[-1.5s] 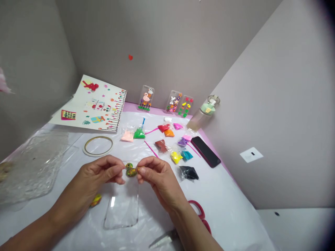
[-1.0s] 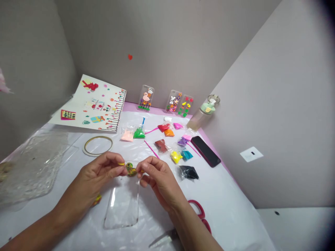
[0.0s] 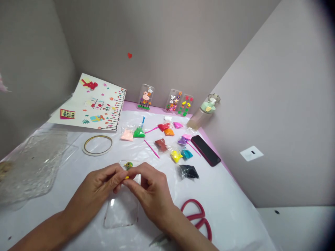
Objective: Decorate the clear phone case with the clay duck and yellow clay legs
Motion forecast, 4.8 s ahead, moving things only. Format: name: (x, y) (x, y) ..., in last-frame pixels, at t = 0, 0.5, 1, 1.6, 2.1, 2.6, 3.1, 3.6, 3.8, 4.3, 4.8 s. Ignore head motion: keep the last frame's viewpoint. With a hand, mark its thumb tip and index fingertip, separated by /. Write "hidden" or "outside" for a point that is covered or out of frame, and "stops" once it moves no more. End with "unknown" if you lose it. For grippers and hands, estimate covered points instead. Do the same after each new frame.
left hand: (126, 169)/(118, 187) (126, 177)/(132, 172) (127, 178)/(131, 173) (126, 179)/(131, 177) (126, 177)/(130, 173) (126, 176)/(126, 176) (124, 178)/(131, 175) (125, 178)/(131, 173) (124, 178)/(129, 176) (125, 178)/(130, 175) (127, 177)/(130, 173)
right hand: (123, 181)/(123, 179) (128, 175)/(127, 176) (129, 173)/(129, 180) (126, 172)/(129, 181) (127, 171)/(130, 178) (130, 170)/(130, 177) (127, 172)/(129, 177) (127, 172)/(129, 179) (126, 174)/(129, 176) (125, 175)/(130, 172) (125, 175)/(131, 172)

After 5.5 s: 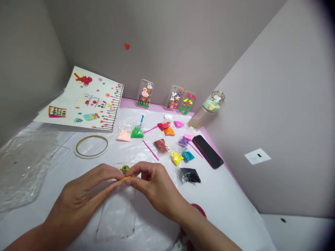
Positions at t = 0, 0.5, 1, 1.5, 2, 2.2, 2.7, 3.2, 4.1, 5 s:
left hand: (118, 186)/(122, 181) (121, 187)/(123, 188) (121, 188)/(121, 189) (119, 186)/(121, 187) (121, 186)/(121, 188) (121, 185)/(122, 188) (118, 184)/(120, 188) (117, 182)/(120, 188) (115, 181)/(119, 182) (116, 181)/(119, 182)
right hand: (120, 178)/(123, 181) (139, 166)/(139, 168) (135, 175)/(134, 168) (132, 181)/(133, 171) (131, 184)/(133, 170) (132, 184)/(133, 171) (131, 184)/(132, 171) (131, 180)/(130, 174) (127, 188)/(126, 192) (126, 190)/(124, 191)

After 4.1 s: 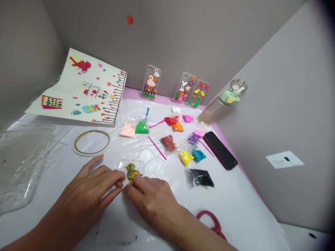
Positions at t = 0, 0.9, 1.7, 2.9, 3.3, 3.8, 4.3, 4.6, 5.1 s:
small yellow-orange clay piece: hidden hidden hidden hidden hidden hidden (161, 185) (139, 191) (125, 194)
left hand: (117, 184)/(122, 184) (118, 184)/(122, 184) (120, 180)/(125, 190) (119, 182)/(124, 188) (118, 183)/(123, 188) (118, 185)/(123, 188) (115, 189)/(123, 182) (131, 197)/(140, 188) (120, 193)/(131, 192)
right hand: (131, 193)/(129, 196) (130, 194)/(128, 194) (134, 191)/(133, 196) (135, 194)/(128, 192) (137, 195)/(129, 196) (135, 193)/(131, 199) (160, 155)/(143, 159) (149, 166)/(125, 173) (124, 204)/(130, 183)

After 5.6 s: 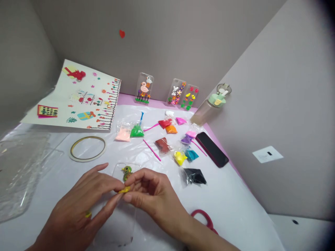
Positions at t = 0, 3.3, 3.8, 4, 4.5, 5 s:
small yellow-orange clay piece: (124, 190) (136, 176) (132, 181) (130, 183) (124, 189) (124, 190)
left hand: (114, 196)/(122, 191) (110, 181)/(113, 183) unknown
right hand: (119, 200)/(124, 188) (131, 181)/(127, 175) (129, 180)/(127, 186) (124, 194)/(124, 182) (123, 189)/(120, 190) (118, 196)/(122, 191)

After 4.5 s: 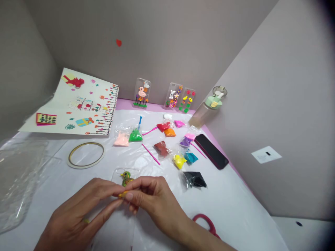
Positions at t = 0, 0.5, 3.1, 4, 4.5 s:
marbled yellow-green clay lump: (85, 221) (85, 221) (116, 194) (121, 190) (124, 193)
left hand: (116, 200)/(122, 192) (116, 199)/(122, 195) (102, 189)/(100, 179) (98, 192)/(117, 180) (108, 195)/(120, 192)
right hand: (120, 196)/(118, 196) (116, 204)/(121, 198) (114, 207)/(117, 193) (109, 208)/(123, 185) (108, 206)/(119, 191)

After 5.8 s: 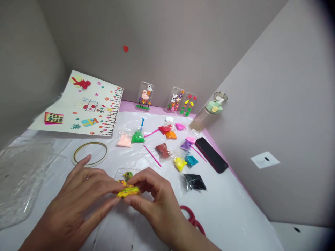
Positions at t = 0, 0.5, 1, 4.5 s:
marbled yellow-green clay lump: (128, 190) (131, 182) (126, 185) hidden
right hand: (118, 199)/(125, 189) (129, 189)/(130, 181) (125, 195)/(129, 178) (131, 191)/(123, 194)

